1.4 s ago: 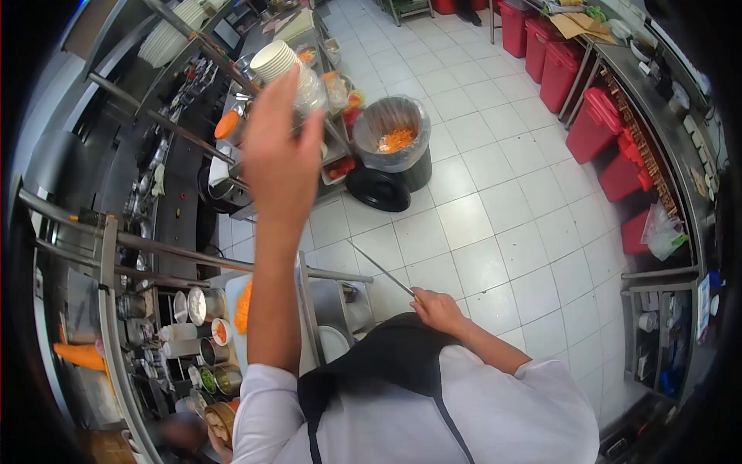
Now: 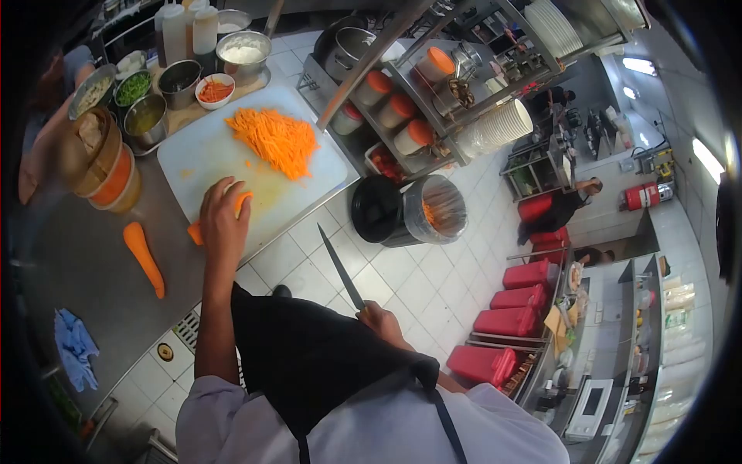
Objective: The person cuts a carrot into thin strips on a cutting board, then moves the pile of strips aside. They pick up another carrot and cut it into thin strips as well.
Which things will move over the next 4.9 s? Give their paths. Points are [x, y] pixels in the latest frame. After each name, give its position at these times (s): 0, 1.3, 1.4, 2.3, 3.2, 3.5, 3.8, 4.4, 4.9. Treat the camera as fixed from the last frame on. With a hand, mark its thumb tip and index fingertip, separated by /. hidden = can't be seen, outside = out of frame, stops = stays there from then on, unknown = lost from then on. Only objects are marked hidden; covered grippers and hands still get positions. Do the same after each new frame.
long kitchen knife: [344, 276] [360, 303] [352, 296] [347, 287] [340, 286] [339, 286] [338, 286] [342, 293] [345, 301]
left hand: [245, 200]/[240, 184] [238, 209]/[241, 195] [239, 209]/[244, 195] [229, 211]/[221, 185] [233, 212]/[226, 185] [236, 214]/[229, 187] [236, 214]/[230, 187] [237, 212]/[233, 186] [236, 214]/[227, 189]
right hand: [358, 316]/[365, 304] [365, 323]/[370, 324] [360, 319]/[363, 319] [343, 324]/[346, 325] [342, 323]/[344, 324] [343, 324]/[344, 325] [343, 323]/[344, 324] [348, 321]/[349, 320] [350, 320]/[355, 321]

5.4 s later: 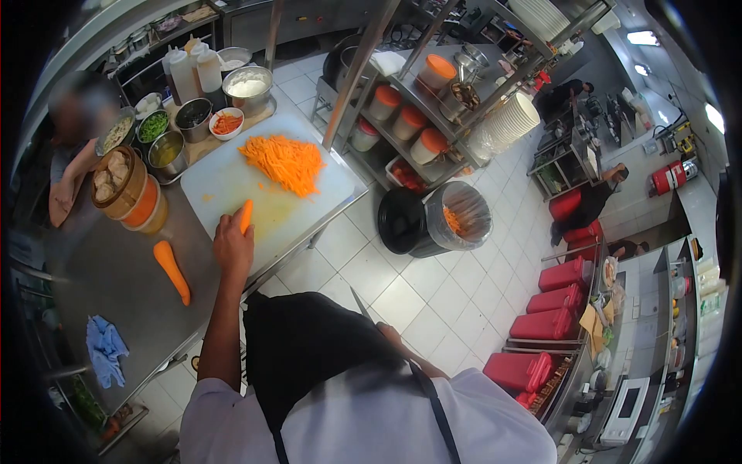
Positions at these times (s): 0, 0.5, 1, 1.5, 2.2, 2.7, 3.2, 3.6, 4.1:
long kitchen knife: [364, 310] [351, 295] [368, 290] [319, 248] [277, 237] [274, 235] [257, 213] [273, 233] [250, 209]
right hand: [371, 329]/[376, 330] [366, 328]/[372, 329] [376, 316]/[381, 318] [342, 289]/[347, 279] [305, 278]/[309, 269] [302, 275]/[303, 266] [282, 253]/[284, 245] [300, 274]/[303, 263] [273, 247]/[276, 241]

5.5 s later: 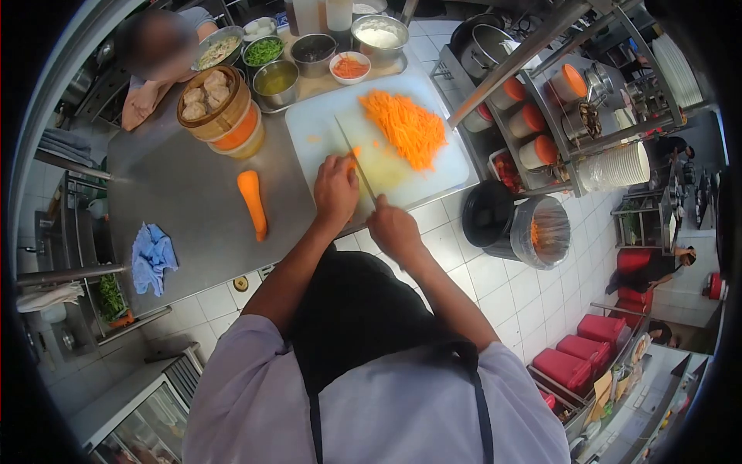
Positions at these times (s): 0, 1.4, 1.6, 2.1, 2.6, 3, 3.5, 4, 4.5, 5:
long kitchen knife: [358, 166] [350, 150] [384, 149] [455, 212] [441, 207] [390, 176] [360, 171] [348, 150] [358, 168] [346, 148]
left hand: [350, 173]/[349, 159] [352, 172]/[348, 159] [361, 159]/[357, 142] [381, 142]/[376, 140] [360, 148]/[356, 148] [347, 167]/[343, 157] [350, 171]/[348, 161] stops
right hand: [376, 214]/[381, 209] [365, 192]/[375, 189] [392, 204]/[402, 199] [443, 261]/[452, 259] [436, 259]/[445, 257] [403, 227]/[413, 222] [378, 216]/[388, 211] [367, 193]/[372, 188] [376, 215]/[384, 210] [364, 190]/[373, 188]

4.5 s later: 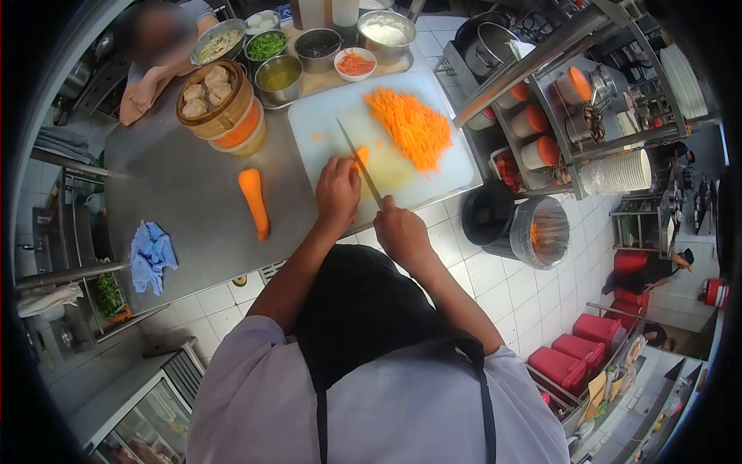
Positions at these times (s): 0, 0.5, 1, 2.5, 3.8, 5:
long kitchen knife: [363, 169] [351, 148] [353, 156] [359, 168] stops
right hand: [380, 217]/[389, 212] [369, 191]/[378, 189] [371, 203]/[378, 201] [378, 215]/[386, 213] stops

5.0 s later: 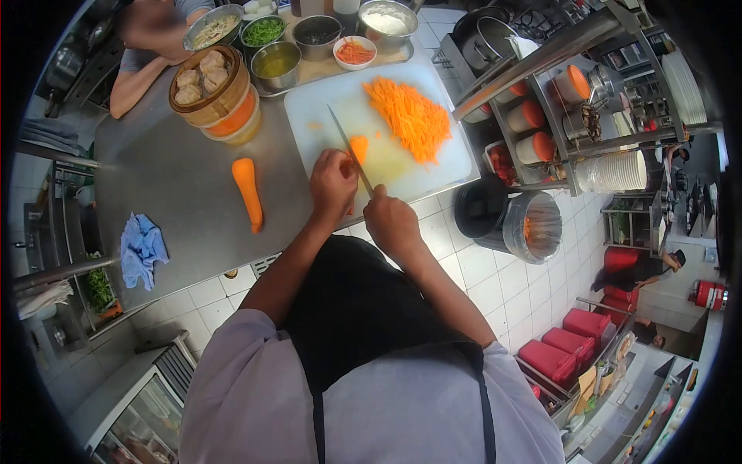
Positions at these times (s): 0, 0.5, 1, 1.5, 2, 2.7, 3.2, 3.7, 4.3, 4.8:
long kitchen knife: [354, 158] [346, 142] [356, 159] [346, 144] [354, 161] [347, 148] [344, 146] [352, 161] [343, 148] [353, 161]
right hand: [375, 210]/[381, 205] [363, 190]/[372, 186] [377, 208]/[382, 204] [362, 191]/[372, 187] [374, 212]/[380, 208] [362, 195]/[372, 192] [363, 194]/[369, 192] [374, 211]/[379, 207] [362, 196]/[366, 192] [372, 210]/[377, 206]

